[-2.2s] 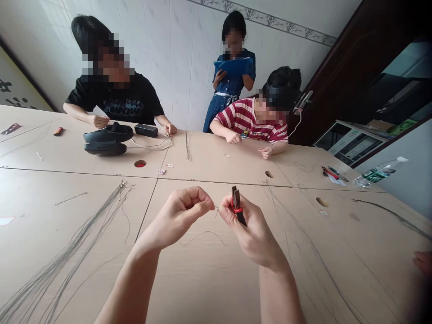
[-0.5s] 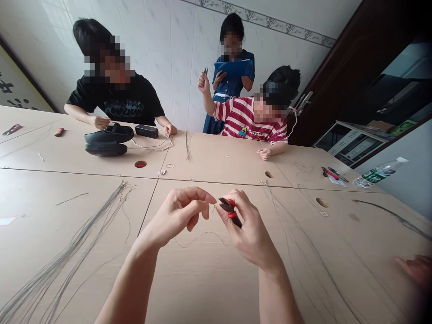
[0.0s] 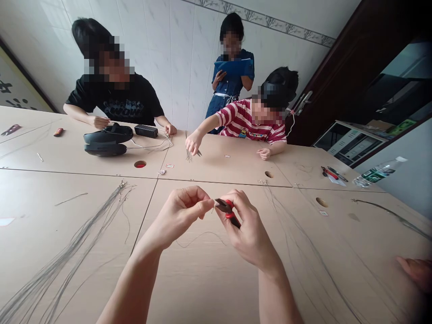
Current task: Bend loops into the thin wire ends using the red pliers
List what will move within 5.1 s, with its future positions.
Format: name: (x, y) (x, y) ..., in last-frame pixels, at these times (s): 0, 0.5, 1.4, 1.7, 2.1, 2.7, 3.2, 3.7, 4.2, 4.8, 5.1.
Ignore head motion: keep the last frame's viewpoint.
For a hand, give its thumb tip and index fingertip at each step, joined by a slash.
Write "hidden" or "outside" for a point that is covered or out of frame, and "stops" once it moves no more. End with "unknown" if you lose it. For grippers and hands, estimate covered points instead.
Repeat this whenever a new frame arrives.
red and black pliers: (227, 211) (222, 213) (224, 211) (227, 206) (230, 204) (235, 198) (235, 205) (234, 205) (234, 202) (230, 204) (228, 203)
left hand: (210, 204)/(206, 211) (208, 204)/(200, 213) (207, 203)/(200, 210) (211, 199)/(202, 208) (212, 201)/(204, 212) (204, 193)/(211, 207) (207, 202)/(207, 209) (210, 201)/(207, 210) (208, 198)/(204, 208) (208, 195)/(202, 206) (211, 196)/(205, 208)
right hand: (222, 212)/(219, 212) (223, 214)/(218, 215) (217, 210)/(215, 211) (216, 204)/(221, 212) (216, 204)/(222, 217) (220, 200)/(226, 212) (221, 203)/(228, 216) (219, 203)/(227, 215) (219, 201)/(219, 207) (215, 203)/(219, 214) (213, 203)/(218, 213)

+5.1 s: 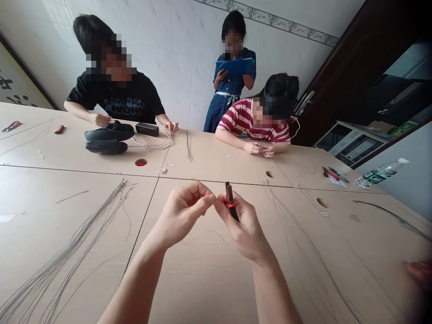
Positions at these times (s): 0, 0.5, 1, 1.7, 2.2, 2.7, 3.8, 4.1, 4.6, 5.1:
red and black pliers: (231, 202) (236, 200) (233, 201) (245, 198) (223, 206) (223, 205) (235, 195) (238, 197) (242, 197) (251, 193)
thin wire strand: (186, 242) (187, 242) (186, 242) (189, 241) (184, 237) (185, 237) (189, 240) (189, 240) (179, 220) (160, 234)
left hand: (214, 195)/(208, 208) (212, 192)/(205, 203) (213, 193)/(208, 205) (217, 199)/(212, 209) (199, 192)/(196, 200) (202, 197)/(203, 204) (212, 193)/(210, 203) (216, 194)/(214, 204) (167, 165)/(179, 160) (156, 183)/(150, 181)
right hand: (216, 202)/(220, 212) (221, 201)/(220, 207) (217, 200)/(221, 212) (229, 195)/(227, 203) (215, 214)/(213, 214) (216, 213)/(213, 211) (222, 196)/(220, 200) (222, 196)/(225, 205) (227, 196)/(230, 206) (237, 191)/(241, 201)

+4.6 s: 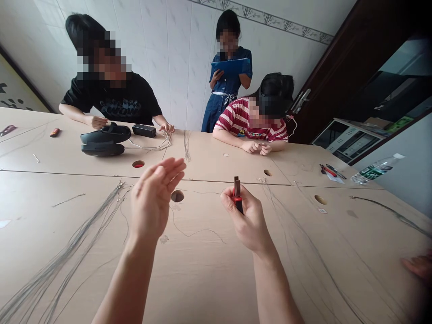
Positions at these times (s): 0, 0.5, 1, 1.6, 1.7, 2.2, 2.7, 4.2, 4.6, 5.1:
red and black pliers: (238, 196) (246, 192) (247, 198) (244, 200) (240, 201) (232, 212) (253, 200) (233, 204) (233, 205) (230, 208)
thin wire strand: (175, 221) (156, 236) (187, 241) (194, 186) (192, 187) (202, 203) (227, 196) (216, 197) (215, 198) (194, 225)
left hand: (161, 166)/(174, 161) (152, 184)/(147, 182) (200, 191)/(225, 218) (143, 165)/(164, 159) (140, 163)/(160, 148) (174, 166)/(195, 161) (226, 193)/(239, 221) (210, 183)/(216, 201) (205, 204)/(208, 209) (204, 200)/(203, 207)
right hand: (223, 196)/(226, 205) (233, 190)/(237, 200) (229, 197)/(232, 206) (228, 196)/(231, 206) (225, 197)/(227, 207) (218, 207)/(222, 215) (237, 196)/(238, 205) (224, 201)/(224, 205) (221, 200)/(223, 207) (219, 205)/(220, 210)

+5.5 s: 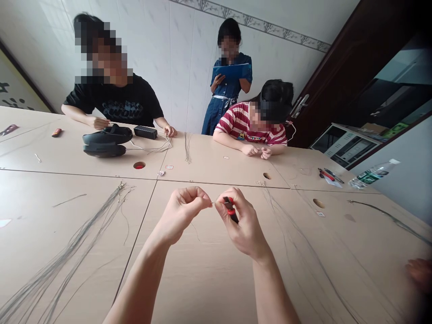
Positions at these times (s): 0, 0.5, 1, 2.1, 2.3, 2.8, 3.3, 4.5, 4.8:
red and black pliers: (230, 210) (229, 211) (234, 202) (236, 202) (233, 202) (229, 204) (211, 209) stops
thin wire strand: (195, 227) (193, 229) (193, 229) (193, 233) (194, 233) (191, 231) (202, 188) (209, 192) (209, 193)
left hand: (207, 201)/(204, 208) (207, 199)/(203, 207) (205, 197)/(203, 203) (207, 205)/(204, 212) (205, 204)/(197, 210) (203, 198)/(195, 203) (194, 188)/(192, 196) (203, 192)/(201, 202) (204, 192)/(200, 202)
right hand: (220, 205)/(221, 211) (220, 207)/(221, 211) (221, 200)/(221, 201) (221, 199)/(219, 209) (217, 199)/(219, 213) (213, 203)/(217, 215) (203, 220)/(197, 220) (206, 223)/(201, 228) (207, 225)/(201, 231)

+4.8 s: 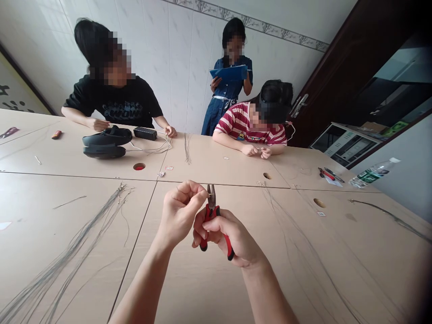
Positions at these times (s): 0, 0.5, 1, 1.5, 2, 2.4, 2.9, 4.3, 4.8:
left hand: (204, 193)/(200, 204) (203, 194)/(200, 203) (203, 196)/(198, 206) (205, 196)/(201, 205) (206, 202)/(198, 211) (203, 205)/(188, 214) (203, 203)/(183, 213) (200, 196)/(180, 204) (198, 196)/(177, 203)
right hand: (206, 226)/(201, 233) (204, 223)/(205, 232) (203, 226)/(206, 234) (201, 214)/(215, 230) (204, 214)/(220, 229) (204, 219)/(221, 232) (206, 221)/(224, 233) (202, 221)/(219, 230) (202, 221)/(218, 229)

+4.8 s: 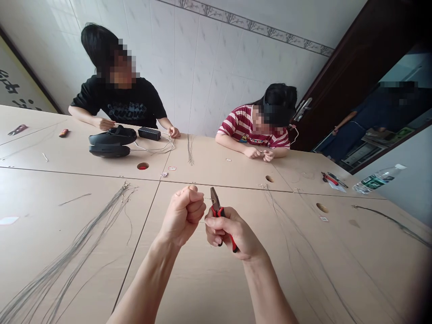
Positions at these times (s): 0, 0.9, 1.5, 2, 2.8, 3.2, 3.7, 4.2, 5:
red and black pliers: (218, 212) (220, 212) (224, 214) (235, 205) (237, 206) (235, 209) (235, 209) stops
thin wire strand: (209, 200) (209, 200) (217, 203) (213, 198) (216, 203) (214, 205) (214, 207) (211, 206) (215, 204)
left hand: (203, 197)/(182, 202) (202, 196)/(181, 203) (212, 199)/(209, 208) (208, 197)/(203, 205) (209, 202)/(212, 209) (208, 200)/(209, 209) (210, 200)/(207, 213) (206, 197)/(205, 207) (210, 202)/(206, 211)
right hand: (206, 221)/(222, 230) (208, 222)/(221, 231) (213, 224)/(224, 232) (223, 205)/(220, 211) (220, 204)/(223, 215) (218, 205)/(223, 216) (217, 206)/(222, 217) (216, 206)/(220, 216) (217, 207)/(224, 218)

